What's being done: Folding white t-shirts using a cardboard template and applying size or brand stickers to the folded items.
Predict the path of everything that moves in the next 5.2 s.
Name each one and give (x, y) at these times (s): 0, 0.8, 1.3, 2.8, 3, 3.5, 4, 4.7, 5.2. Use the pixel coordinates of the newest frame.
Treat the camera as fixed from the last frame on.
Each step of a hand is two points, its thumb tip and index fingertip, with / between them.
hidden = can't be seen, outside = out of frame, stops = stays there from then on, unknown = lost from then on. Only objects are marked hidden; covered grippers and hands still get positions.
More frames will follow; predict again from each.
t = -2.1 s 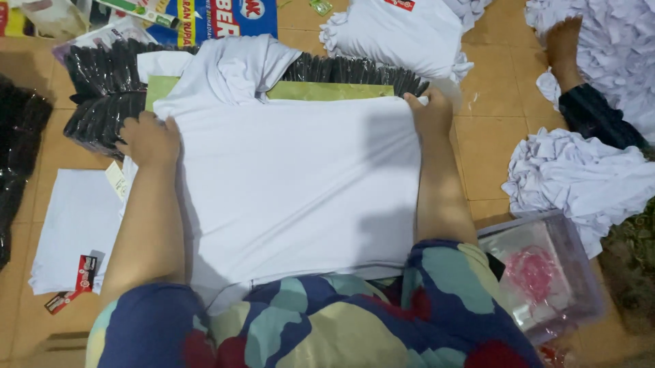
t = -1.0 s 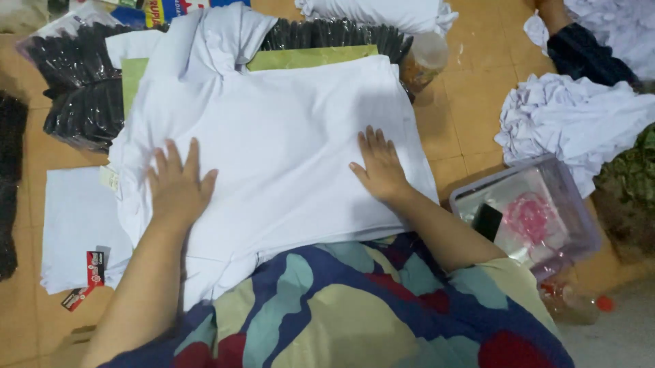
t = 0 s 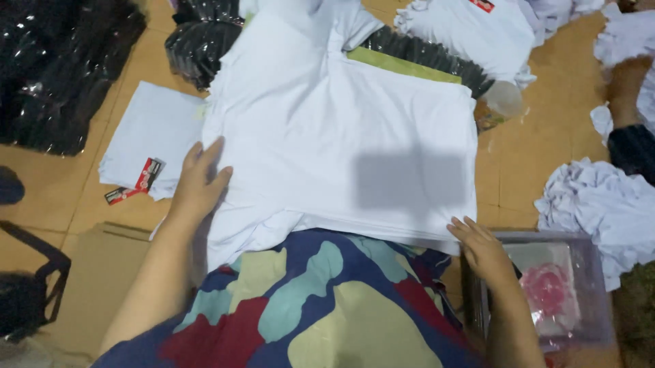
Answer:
white long-sleeved t-shirt: (333, 148) (343, 154) (334, 153) (288, 160) stops
brown cardboard template with cut corners: (102, 286) (102, 286) (102, 286) (102, 286) (102, 286) (77, 313) (52, 318) outside (312, 158)
left hand: (229, 170)/(219, 141) (296, 96)/(293, 70) (268, 106)/(257, 83) (158, 252)/(111, 248) (149, 251)/(123, 252) (141, 259)/(132, 257) (88, 273)/(71, 256) (23, 232)/(14, 243) (252, 153)/(254, 150)
right hand: (465, 243)/(448, 228) (423, 108)/(425, 95) (421, 116)/(432, 100) (244, 127)/(243, 93) (240, 124)/(245, 94) (224, 98)/(239, 72) (232, 100)/(242, 71) (251, 106)/(250, 79) (357, 90)/(346, 87)

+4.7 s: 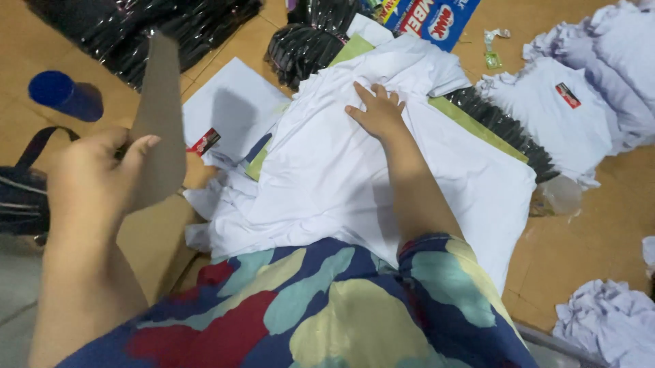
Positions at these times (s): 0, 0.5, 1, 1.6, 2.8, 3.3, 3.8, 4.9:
white long-sleeved t-shirt: (379, 174) (379, 174) (379, 174) (399, 179) (407, 168) (388, 175) (383, 164) (413, 172)
brown cardboard template with cut corners: (159, 123) (415, 180) (408, 180) (513, 235) outside (543, 262) (397, 167) (360, 121)
brown cardboard sheet: hidden hidden hidden hidden (522, 367) (526, 357) (532, 338) (532, 338)
left hand: (146, 143)/(133, 150) (340, 152)/(342, 150) (362, 174)/(356, 166) (351, 109)/(348, 85) (306, 68)/(309, 52) (315, 74)/(314, 72) (313, 96)/(302, 76) (292, 114)/(288, 117)
right hand: (349, 110)/(357, 86) (455, 133)/(439, 126) (436, 216)/(454, 200) (564, 271)/(563, 266) outside (553, 271)/(565, 262) (373, 210)/(378, 169) (327, 158)/(322, 146)

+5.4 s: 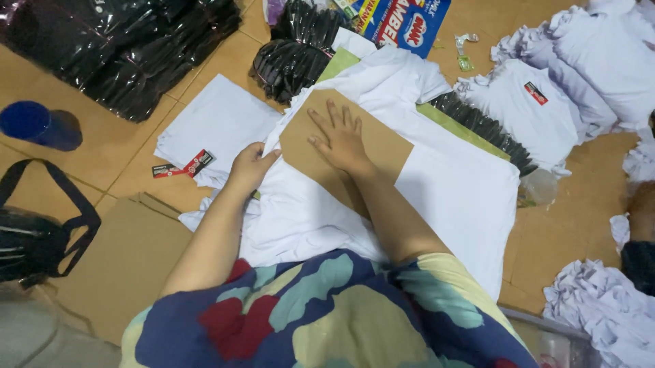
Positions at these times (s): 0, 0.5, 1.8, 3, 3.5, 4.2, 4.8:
white long-sleeved t-shirt: (399, 184) (399, 185) (401, 188) (400, 199) (392, 192) (403, 200) (393, 210)
brown cardboard template with cut corners: (346, 148) (360, 141) (426, 170) stops
left hand: (275, 151)/(272, 153) (279, 213)/(273, 204) (358, 138)/(357, 115) (320, 119)/(324, 90) (288, 131)/(277, 133) (322, 186)/(336, 173) (317, 192)/(338, 178)
right hand: (310, 138)/(310, 111) (310, 134)/(309, 108) (384, 175)/(383, 163) (485, 248)/(483, 250) (488, 245)/(484, 247) (450, 268)/(459, 249) (500, 291)/(483, 266)

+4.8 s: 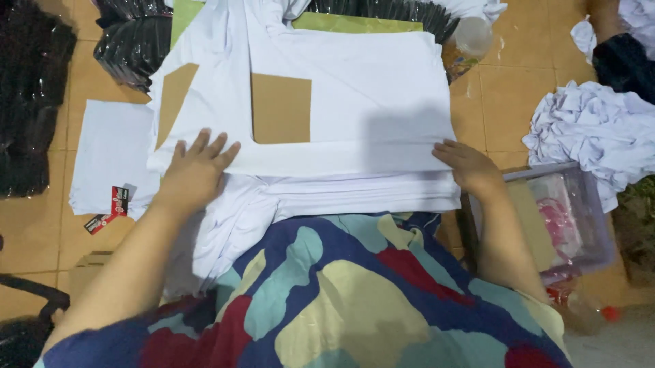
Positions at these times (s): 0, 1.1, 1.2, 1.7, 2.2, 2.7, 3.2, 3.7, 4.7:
white long-sleeved t-shirt: (312, 148) (311, 143) (310, 145) (311, 163) (321, 163) (324, 144) (321, 134) (308, 141) (310, 138)
left hand: (220, 176)/(236, 149) (230, 145)/(196, 102) (225, 144)/(193, 101) (218, 144)/(215, 134) (206, 154)/(210, 151) (206, 160)/(219, 156) (227, 160)/(218, 160) (227, 157)/(220, 148) (187, 19)/(196, 24)
right hand: (458, 167)/(433, 151) (235, 76)/(224, 96) (252, 46)/(232, 52) outside (447, 46)/(447, 40) (427, 154)/(424, 151) (374, 150)/(375, 123) (314, 101)/(309, 90) (294, 109)/(292, 84)

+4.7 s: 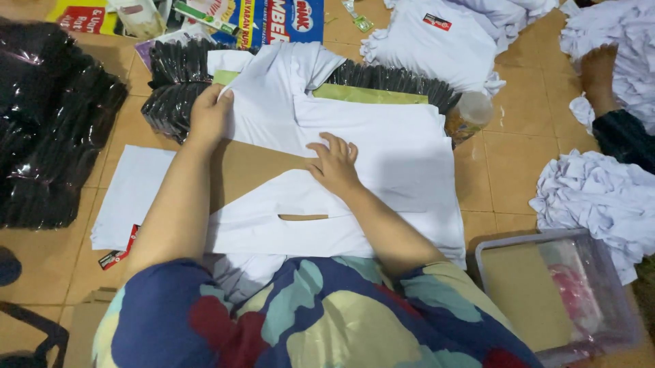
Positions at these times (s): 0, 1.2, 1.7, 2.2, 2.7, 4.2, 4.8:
white long-sleeved t-shirt: (322, 194) (336, 192) (320, 188) (315, 190) (319, 202) (333, 200) (331, 195)
left hand: (227, 91)/(234, 95) (232, 186)/(236, 182) (233, 188)/(234, 185) (233, 189)/(236, 183) (233, 205)/(242, 196) (329, 217)/(318, 172) (332, 216)/(318, 171)
right hand: (310, 167)/(310, 146) (470, 199)/(462, 189) (389, 151)/(395, 134) (326, 88)/(320, 84) (475, 288)/(490, 281) (440, 185)/(457, 184) (435, 178)/(435, 158)

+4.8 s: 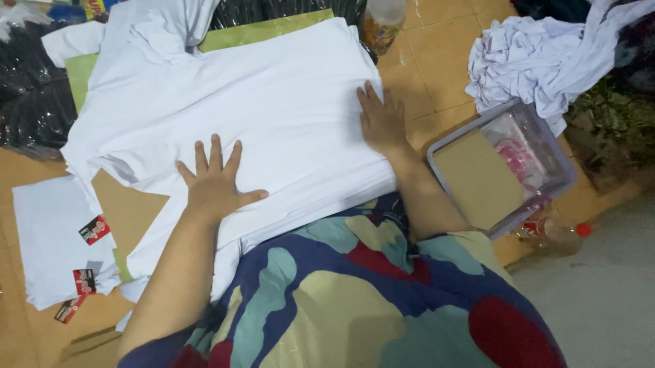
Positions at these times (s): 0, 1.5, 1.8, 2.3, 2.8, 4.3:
white long-sleeved t-shirt: (261, 169) (271, 171) (280, 166) (347, 141) (293, 157) (285, 160)
brown cardboard template with cut corners: (128, 210) (106, 205) (120, 200) (217, 185) (225, 176) hidden
red and black brand tag with white back: (95, 230) (95, 230) (101, 220) (175, 197) (178, 192) (178, 192)
left hand: (268, 192)/(236, 148) (226, 222)/(202, 152) (216, 217)/(188, 155) (249, 206)/(227, 137) (253, 194)/(213, 131) (261, 203)/(229, 137)
right hand: (363, 113)/(357, 90) (392, 107)/(384, 103) (411, 95)/(398, 88) (486, 80)/(468, 74) (258, 134)/(260, 113) (332, 180)/(334, 141)

